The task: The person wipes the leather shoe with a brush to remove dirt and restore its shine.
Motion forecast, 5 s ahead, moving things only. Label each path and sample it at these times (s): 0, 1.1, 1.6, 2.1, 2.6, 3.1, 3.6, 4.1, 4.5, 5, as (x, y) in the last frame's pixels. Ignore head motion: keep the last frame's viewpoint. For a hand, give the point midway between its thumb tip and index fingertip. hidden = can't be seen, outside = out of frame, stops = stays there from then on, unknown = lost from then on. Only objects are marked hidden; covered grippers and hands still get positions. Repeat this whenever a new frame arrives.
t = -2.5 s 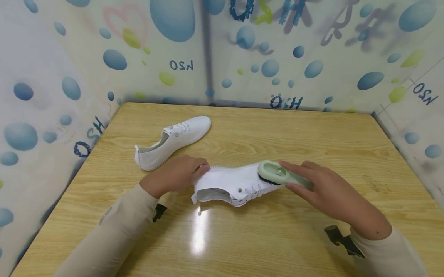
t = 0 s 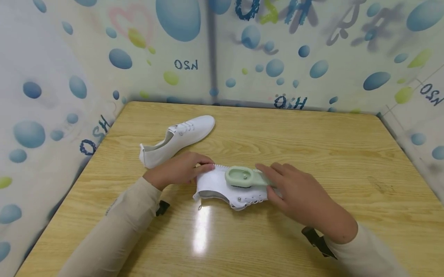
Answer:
pale green shoe brush: (250, 178) (251, 181) (249, 182) (249, 180) (259, 178) (244, 180) (254, 176) (257, 178) (262, 181) (250, 175)
right hand: (259, 178) (260, 183) (259, 185) (259, 183) (267, 182) (254, 184) (263, 182) (266, 182) (273, 185) (260, 181)

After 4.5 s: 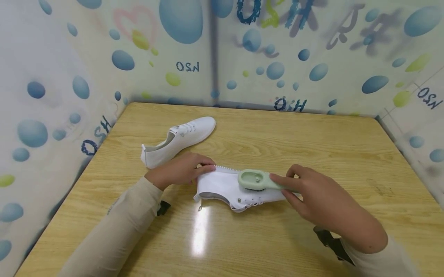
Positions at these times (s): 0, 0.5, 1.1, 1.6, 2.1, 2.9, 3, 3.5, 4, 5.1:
pale green shoe brush: (263, 181) (251, 176) (248, 176) (252, 176) (261, 176) (269, 180) (269, 180) (267, 182) (256, 185) (275, 184)
right hand: (274, 186) (261, 181) (257, 182) (261, 182) (269, 180) (278, 183) (278, 183) (276, 186) (265, 188) (282, 187)

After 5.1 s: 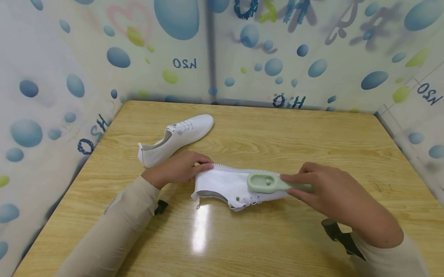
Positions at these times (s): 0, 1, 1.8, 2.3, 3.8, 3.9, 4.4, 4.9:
white leather shoe: (238, 186) (238, 196) (238, 195) (234, 195) (240, 186) (239, 186) (239, 185) (239, 182)
pale green shoe brush: (273, 182) (249, 183) (248, 181) (232, 181) (277, 184) (272, 185) (276, 181) (270, 171)
right hand: (280, 186) (256, 187) (254, 185) (236, 185) (283, 188) (279, 188) (282, 185) (276, 178)

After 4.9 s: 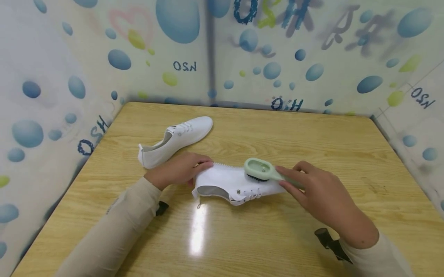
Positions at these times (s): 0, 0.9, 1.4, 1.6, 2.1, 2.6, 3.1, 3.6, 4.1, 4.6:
white leather shoe: (239, 182) (243, 178) (250, 169) (250, 164) (254, 144) (259, 125) stops
pale green shoe brush: (269, 172) (276, 168) (269, 201) (269, 200) (270, 194) (270, 191) (270, 190) (272, 190) (274, 187) (269, 184)
left hand: (210, 169) (209, 172) (212, 170) (214, 167) (219, 150) (226, 134) (224, 128) (196, 131) (144, 150) (153, 160)
right hand: (274, 178) (284, 176) (273, 202) (272, 202) (274, 195) (274, 192) (274, 192) (276, 191) (277, 189) (271, 185)

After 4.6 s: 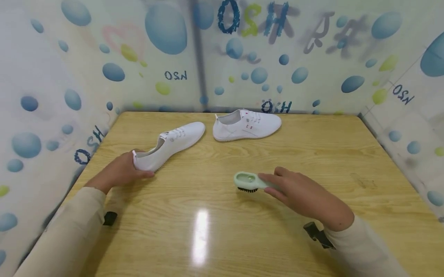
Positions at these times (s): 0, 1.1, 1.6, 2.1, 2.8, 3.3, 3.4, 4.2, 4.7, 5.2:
white leather shoe: (168, 147) (189, 173) (222, 171) (227, 189) (222, 183) (223, 185) (223, 183) (229, 184) (228, 167) (229, 182)
pale green shoe brush: (256, 182) (241, 185) (232, 187) (227, 182) (222, 175) (222, 179) (223, 176) (231, 179) (225, 180) (232, 179)
left hand: (147, 165) (162, 191) (195, 195) (207, 189) (210, 180) stops
right hand: (258, 184) (245, 188) (236, 189) (231, 185) (225, 179) (226, 181) (226, 180) (235, 181) (229, 182) (237, 181)

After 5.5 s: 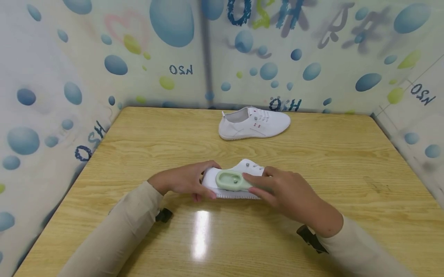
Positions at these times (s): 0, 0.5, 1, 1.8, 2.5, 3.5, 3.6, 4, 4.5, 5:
pale green shoe brush: (239, 182) (241, 183) (247, 183) (247, 183) (245, 181) (254, 181) stops
right hand: (244, 184) (245, 186) (251, 185) (251, 185) (250, 184) (258, 183) (263, 183) (256, 184) stops

